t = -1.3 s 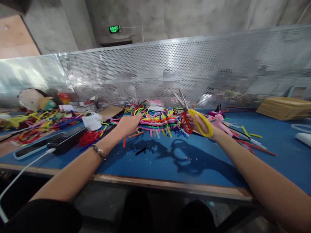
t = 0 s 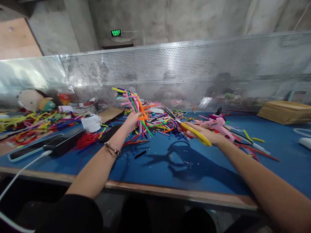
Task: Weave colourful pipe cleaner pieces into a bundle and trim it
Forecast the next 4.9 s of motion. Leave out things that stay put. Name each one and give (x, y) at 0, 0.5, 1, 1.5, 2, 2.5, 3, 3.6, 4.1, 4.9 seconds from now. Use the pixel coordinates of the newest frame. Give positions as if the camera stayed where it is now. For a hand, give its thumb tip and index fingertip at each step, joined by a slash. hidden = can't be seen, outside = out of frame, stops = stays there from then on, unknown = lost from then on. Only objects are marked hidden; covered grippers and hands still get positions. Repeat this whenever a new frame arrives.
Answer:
woven multicoloured pipe cleaner bundle: (133, 104) (138, 107) (136, 110) (139, 99) (140, 103) (150, 96) (169, 105) (173, 99) (173, 99) (171, 97)
scissors with red and yellow handles: (186, 127) (185, 128) (184, 128) (184, 129) (183, 129) (173, 136) (172, 136) (177, 131) stops
left hand: (144, 113)/(148, 106) (144, 117)/(148, 109) (144, 118)/(145, 112) (148, 112)/(146, 114) (151, 118)/(153, 115) (151, 119)/(153, 114) (155, 123)/(156, 116) (157, 114)/(155, 119) (159, 115)/(156, 119) (161, 114)/(154, 120)
right hand: (183, 134)/(175, 128) (182, 134)/(175, 128) (180, 135)/(175, 130) (180, 135)/(175, 130) (179, 136)/(176, 132) (166, 142)/(170, 134) (162, 140)/(167, 134) (169, 136)/(168, 133) (170, 135)/(169, 132) (168, 137)/(171, 135)

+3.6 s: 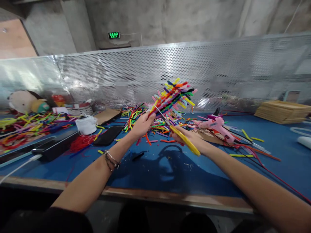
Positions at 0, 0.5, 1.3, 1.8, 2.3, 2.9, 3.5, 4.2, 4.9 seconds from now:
woven multicoloured pipe cleaner bundle: (171, 98) (171, 98) (169, 96) (170, 104) (172, 106) (171, 105) (173, 109) (172, 108) (174, 113)
scissors with red and yellow handles: (176, 131) (177, 131) (177, 133) (177, 134) (178, 135) (178, 135) (177, 136) (177, 136) (179, 139)
left hand: (155, 114)/(153, 119) (156, 115)/(153, 119) (159, 113)/(152, 120) (160, 119)/(154, 124) (161, 120)/(156, 125) (161, 121)/(154, 127) (160, 122)/(156, 129) (161, 124)/(157, 130) (162, 125)/(158, 132)
right hand: (168, 137)/(167, 133) (169, 136)/(167, 132) (166, 138)/(169, 135) (168, 140)/(171, 138) (169, 137)/(174, 142) (169, 136)/(179, 144) (169, 138)/(179, 145) (166, 139)/(172, 142) (168, 134)/(179, 148)

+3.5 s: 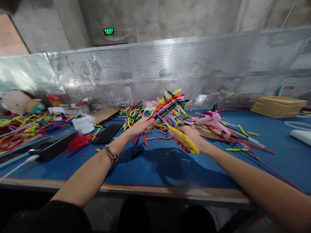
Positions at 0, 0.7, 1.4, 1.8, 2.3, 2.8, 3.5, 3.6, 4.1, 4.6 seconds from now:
woven multicoloured pipe cleaner bundle: (171, 106) (170, 105) (171, 110) (169, 111) (170, 110) (170, 110) (170, 110) (170, 110) (160, 117) (160, 118)
scissors with red and yellow handles: (175, 132) (174, 133) (177, 135) (175, 133) (174, 132) (176, 129) (177, 129) (176, 129) (172, 139) (172, 142)
bunch of short pipe cleaner ends: hidden hidden hidden hidden (128, 119) (123, 120) (108, 131) (108, 130) stops
left hand: (158, 120)/(154, 126) (159, 121)/(155, 127) (160, 122)/(156, 129) (159, 122)/(155, 129) (136, 106)/(137, 108) (133, 114)/(134, 115) (120, 127)/(118, 127) (119, 126)/(117, 126) (143, 113)/(146, 116) (154, 121)/(144, 122)
right hand: (167, 135)/(177, 141) (163, 135)/(170, 139) (166, 131)/(177, 144) (165, 133)/(174, 139) (166, 134)/(177, 138) (169, 131)/(179, 135) (170, 132)/(176, 137) (170, 133)/(176, 137) (165, 143)/(173, 145) (167, 149)/(173, 141)

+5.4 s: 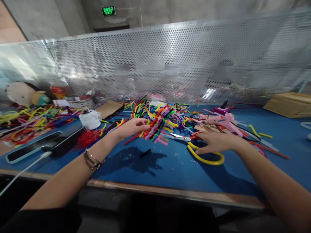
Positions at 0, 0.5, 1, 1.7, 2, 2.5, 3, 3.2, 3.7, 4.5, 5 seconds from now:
woven multicoloured pipe cleaner bundle: (158, 124) (164, 144) (172, 147) (173, 156) (171, 161) (170, 162) (169, 162) (170, 162) (169, 161) (172, 159) (177, 157)
left hand: (151, 128)/(146, 130) (162, 135)/(160, 138) (169, 138)/(170, 136) (169, 155)/(162, 156) (171, 169)/(165, 153) (170, 169)/(167, 153) (168, 170)/(163, 153) (168, 170)/(162, 152) (169, 170)/(163, 152) (164, 160)/(172, 152) (183, 164)/(182, 156)
right hand: (196, 150)/(196, 142) (189, 124)/(186, 125) (184, 136)/(176, 128) (176, 151)/(174, 154) (175, 155)/(175, 154) (176, 156)/(173, 156) (176, 155)/(173, 155) (176, 155)/(173, 153) (176, 156)/(173, 153) (177, 156)/(176, 157) (189, 167)/(178, 156)

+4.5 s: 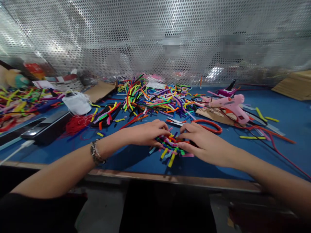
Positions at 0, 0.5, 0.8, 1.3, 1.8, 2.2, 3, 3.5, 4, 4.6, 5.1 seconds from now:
woven multicoloured pipe cleaner bundle: (170, 145) (177, 144) (167, 140) (168, 139) (164, 139) (161, 137) stops
left hand: (162, 147)/(171, 138) (184, 153)/(182, 143) (152, 149)/(171, 152) (171, 143)/(162, 145) (155, 140)/(176, 145) (158, 145)/(174, 145) (161, 145)/(174, 145) stops
right hand: (176, 144)/(175, 144) (189, 154)/(177, 143) (183, 153)/(173, 144) (186, 149)/(179, 145) (182, 148)/(177, 147) (179, 148)/(178, 150) (177, 140)/(179, 143) (177, 140)/(176, 141) (178, 142)/(176, 146) (177, 145)/(174, 146) (175, 140)/(173, 145)

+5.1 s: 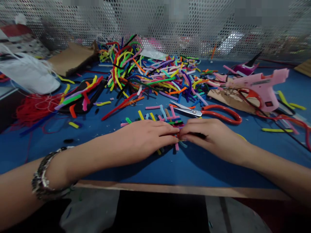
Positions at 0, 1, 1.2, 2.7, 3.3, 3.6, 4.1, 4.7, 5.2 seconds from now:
left hand: (165, 144)/(179, 143) (159, 141)/(177, 143) (158, 142)/(175, 145) (156, 144)/(174, 146) (157, 143)/(174, 146) (156, 141)/(174, 143) (156, 142)/(177, 144) (158, 142)/(171, 142) (157, 142)/(169, 140)
right hand: (183, 136)/(179, 141) (185, 150)/(182, 147) (180, 144)/(179, 145) (182, 142)/(178, 145) (175, 150)/(174, 149) (177, 144)/(175, 145) (176, 143)/(177, 148) (172, 139)/(178, 141) (175, 143)/(176, 147)

